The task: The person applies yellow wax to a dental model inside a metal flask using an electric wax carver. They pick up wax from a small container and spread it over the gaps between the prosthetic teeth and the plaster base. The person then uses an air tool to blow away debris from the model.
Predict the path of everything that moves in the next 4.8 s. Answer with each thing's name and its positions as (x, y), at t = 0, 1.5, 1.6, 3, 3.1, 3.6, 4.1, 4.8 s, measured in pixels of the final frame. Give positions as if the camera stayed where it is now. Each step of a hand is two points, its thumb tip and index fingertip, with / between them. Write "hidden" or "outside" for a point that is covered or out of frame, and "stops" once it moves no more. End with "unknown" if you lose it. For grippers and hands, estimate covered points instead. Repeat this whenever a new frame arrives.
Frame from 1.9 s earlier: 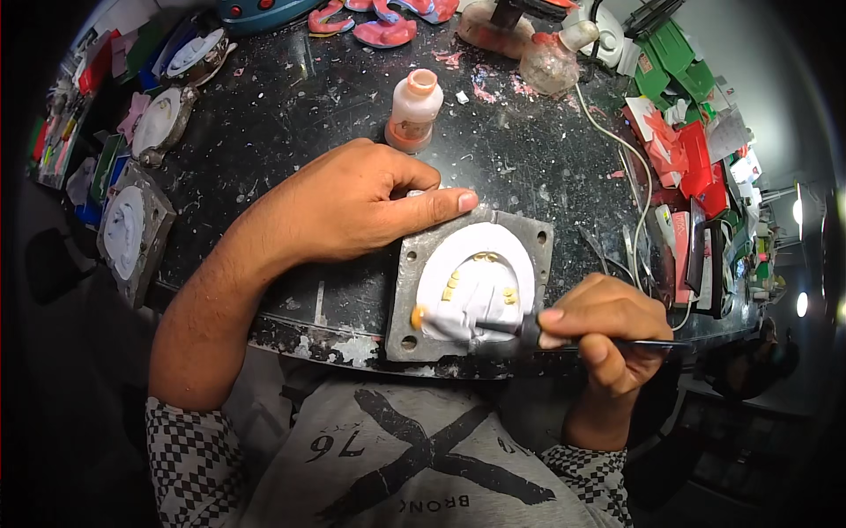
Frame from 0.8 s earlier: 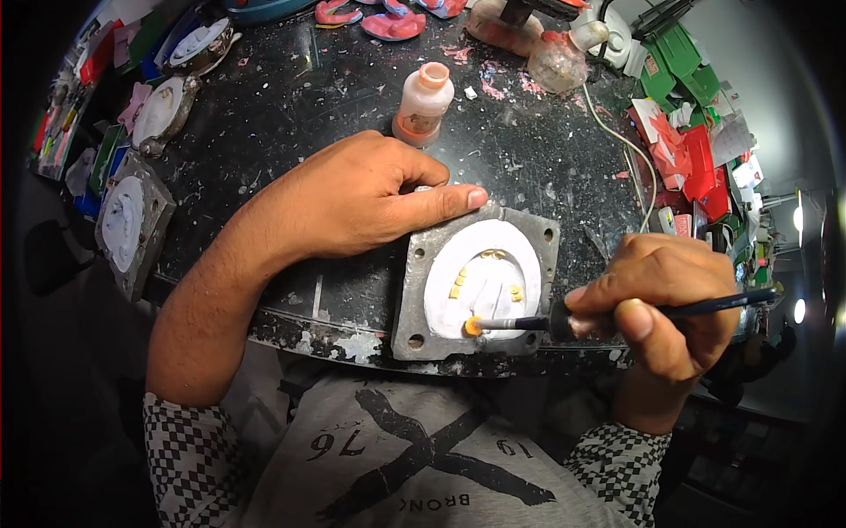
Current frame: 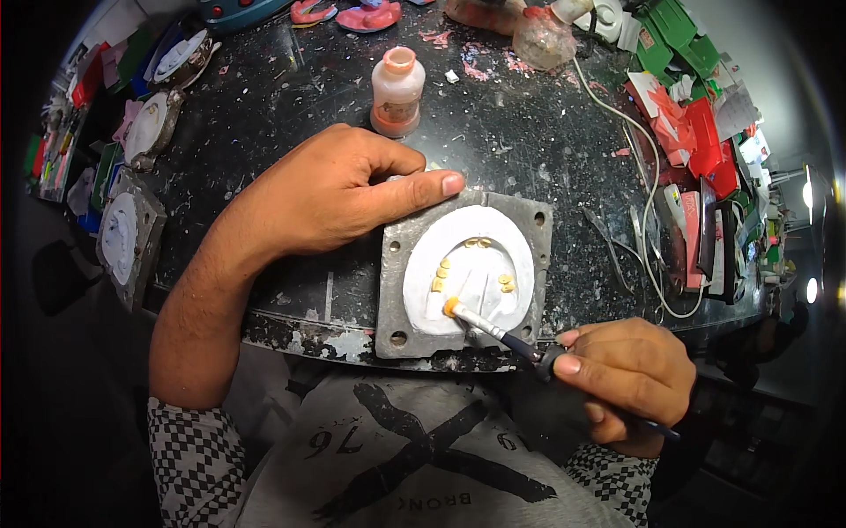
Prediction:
dark-handled brush with yellow tip: (553, 363) (578, 366) (580, 366) (579, 380) (560, 386) (544, 385) (548, 402) (552, 387)
left hand: (442, 190)/(399, 214) (442, 179)/(392, 212) (441, 180)/(391, 212) (445, 179)/(399, 212) (446, 180)/(400, 213) (442, 181)/(410, 205) stops
right hand: (572, 397)/(561, 361) (608, 370)/(596, 352) (605, 375)/(592, 357) (595, 397)/(590, 377) (581, 405)/(575, 385) (555, 423)/(555, 383) (568, 453)/(563, 400) (577, 430)/(567, 390)

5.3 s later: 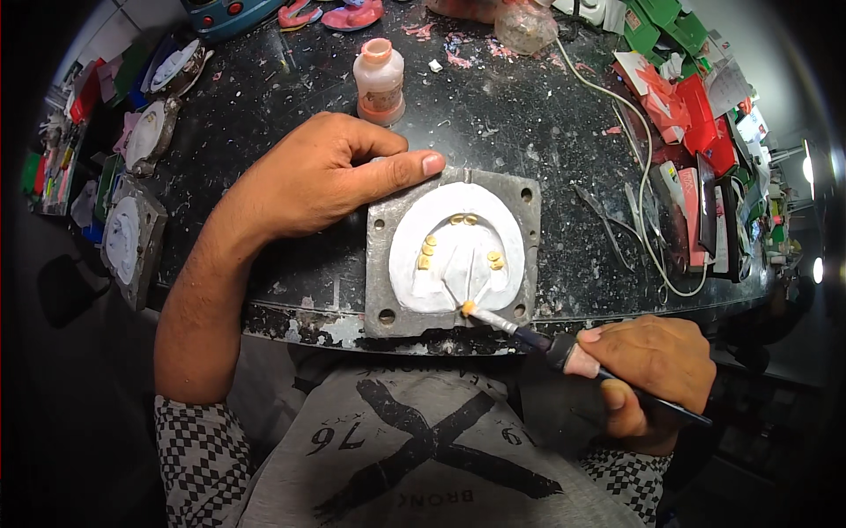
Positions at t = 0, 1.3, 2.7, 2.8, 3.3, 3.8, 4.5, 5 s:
dark-handled brush with yellow tip: (566, 354) (564, 364) (551, 247) (538, 280) (546, 262) (532, 265) (539, 280) (556, 274)
left hand: (421, 170)/(396, 196) (427, 174)/(396, 198) (438, 166)/(380, 203) (435, 166)/(378, 204) (433, 170)/(389, 200) (429, 168)/(398, 197) stops
right hand: (593, 384)/(592, 340) (590, 394)/(574, 349) (589, 297)/(569, 247) (588, 297)/(569, 245) (590, 283)/(574, 243) (575, 293)/(564, 255) (581, 313)/(567, 279) (624, 300)/(594, 291)

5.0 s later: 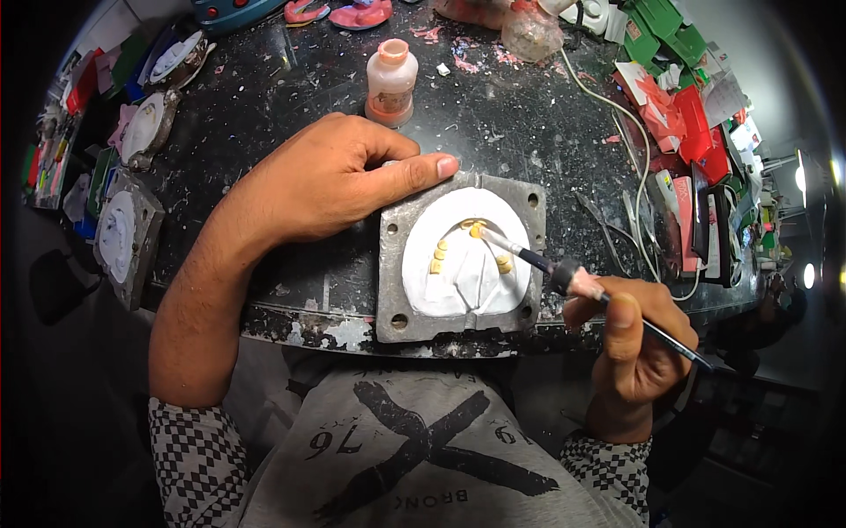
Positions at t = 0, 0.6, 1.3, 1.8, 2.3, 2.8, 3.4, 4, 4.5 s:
square metal dental flask with white plaster and teeth: (463, 257) (466, 255) (469, 250) (469, 250) (469, 250) (469, 250) (458, 263) (468, 285) (470, 303)
dark-handled brush with yellow tip: (568, 279) (563, 269) outside (424, 14) (516, 27) (644, 123) (642, 282) (619, 320) (598, 316)
small open plastic bottle of pink liquid: (391, 83) (391, 83) (383, 85) (401, 99) (397, 97) (385, 94) stops
left hand: (438, 174)/(408, 197) (438, 172)/(400, 195) (401, 117)/(375, 53) (402, 142)/(397, 79) (401, 139)/(398, 89) (389, 139)/(370, 77) (405, 397)/(365, 153) (463, 386)/(360, 226) (476, 381)/(476, 448)
right hand: (634, 303)/(603, 295) (599, 298)/(604, 288) outside outside (582, 19)/(537, 12) (702, 130)/(655, 86) (676, 286)/(651, 263) (653, 319)/(637, 302) (612, 320)/(608, 307)

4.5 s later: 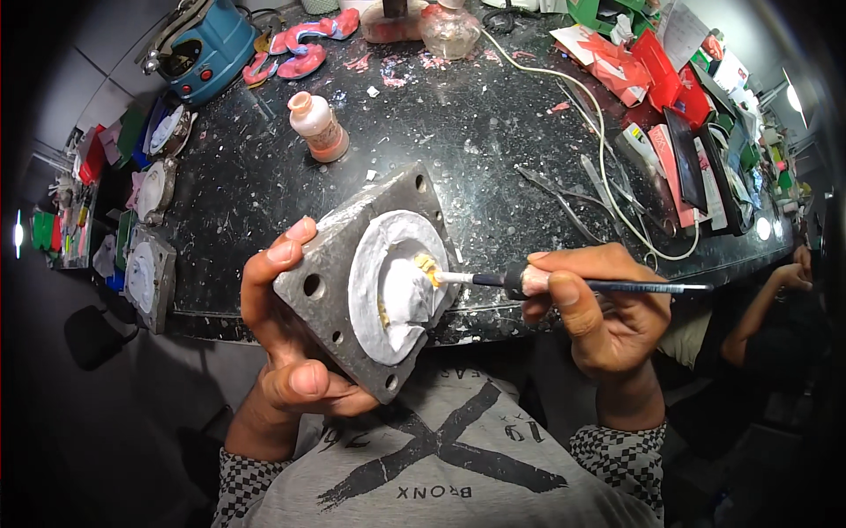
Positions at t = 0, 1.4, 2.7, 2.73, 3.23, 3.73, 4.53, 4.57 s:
square metal dental flask with white plaster and teeth: (377, 281) (350, 260) (301, 274) (298, 275) (292, 280) (298, 272) (290, 284) (288, 284)
dark-handled brush with yellow tip: (525, 280) (520, 253) (417, 260) (406, 260) (354, 276) (376, 264) (362, 274) (366, 274)
left hand: (423, 361)/(319, 383) (336, 355)/(261, 179) (204, 263)/(289, 180) (202, 260)/(289, 179) (198, 256)/(289, 176) (201, 237)/(291, 181) (192, 278)/(279, 181) (193, 277)/(280, 180)
right hand: (540, 282)/(539, 270) (544, 235)/(524, 226) (451, 240)/(435, 236) (439, 238)/(423, 234) (372, 274)/(365, 253) (400, 262)/(382, 249) (382, 254)/(383, 245) (386, 256)/(385, 247)

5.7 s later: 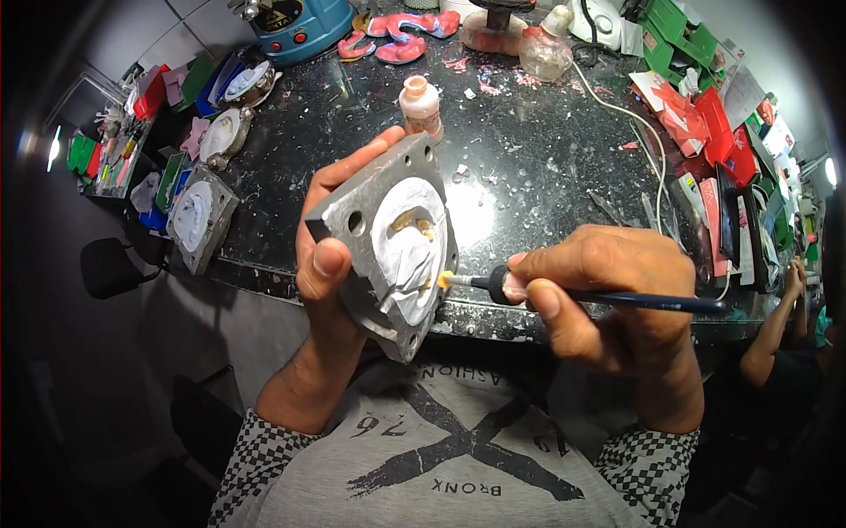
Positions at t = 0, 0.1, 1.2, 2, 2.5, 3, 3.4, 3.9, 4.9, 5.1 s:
square metal dental flask with white plaster and teeth: (394, 248) (397, 249) (408, 248) (404, 250) (394, 250) (383, 253) (444, 253) (469, 235) (405, 220) (399, 219)
dark-handled brush with yellow tip: (509, 285) (502, 281) (505, 303) (506, 304) (503, 286) (580, 273) (630, 245) (653, 211) (558, 190) (525, 185)
left hand: (326, 237)/(387, 146) (346, 269)/(379, 144) (383, 309)/(385, 148) (378, 321)/(378, 153) (355, 305)/(366, 149) (279, 284)/(340, 155) (289, 188)/(424, 117) (317, 214)/(405, 140) (328, 226)/(378, 150) (315, 227)/(381, 149)
right hand: (524, 291)/(532, 284) (526, 283)/(520, 268) (517, 313)/(525, 297) (519, 310)/(523, 299) (520, 294)/(522, 275) (626, 291)/(597, 261) (664, 320)/(646, 222) (682, 284)/(681, 220) (598, 187)/(585, 174) (559, 192)/(553, 169)

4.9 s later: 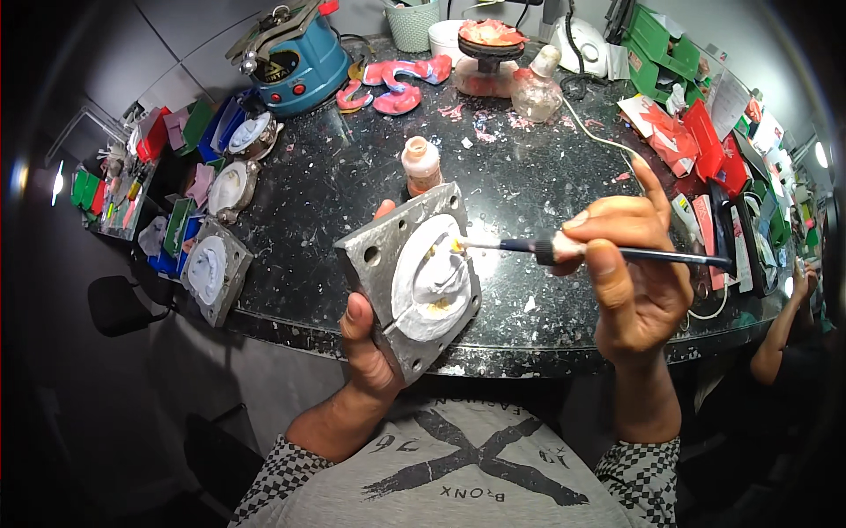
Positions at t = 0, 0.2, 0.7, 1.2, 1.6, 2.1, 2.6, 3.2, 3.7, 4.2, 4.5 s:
square metal dental flask with white plaster and teeth: (418, 280) (412, 280) (418, 289) (416, 287) (414, 287) (413, 287) (415, 287) (412, 283) (416, 275) (407, 268) (441, 294)
dark-handled brush with yellow tip: (555, 251) (526, 251) (499, 280) (491, 280) (475, 290) (475, 276) (451, 322) (465, 297) (481, 272) (534, 211) (467, 67)
left hand: (351, 297)/(386, 209) (338, 297)/(389, 209) (392, 352)/(384, 221) (386, 347)/(385, 220) (380, 339)/(385, 218) (379, 337)/(384, 217) (384, 341)/(385, 216) (344, 303)/(385, 210) (322, 267)/(401, 221) (317, 253)/(404, 215) (355, 251)/(459, 227)
right hand: (591, 246)/(580, 231) (556, 256)/(550, 233) (500, 303)/(520, 266) (495, 300)/(507, 275) (484, 313)/(497, 287) (483, 294)/(487, 268) (469, 343)/(470, 316) (481, 317)/(488, 286) (501, 282)/(503, 255) (564, 192)/(550, 190) (477, 24)/(477, 35)

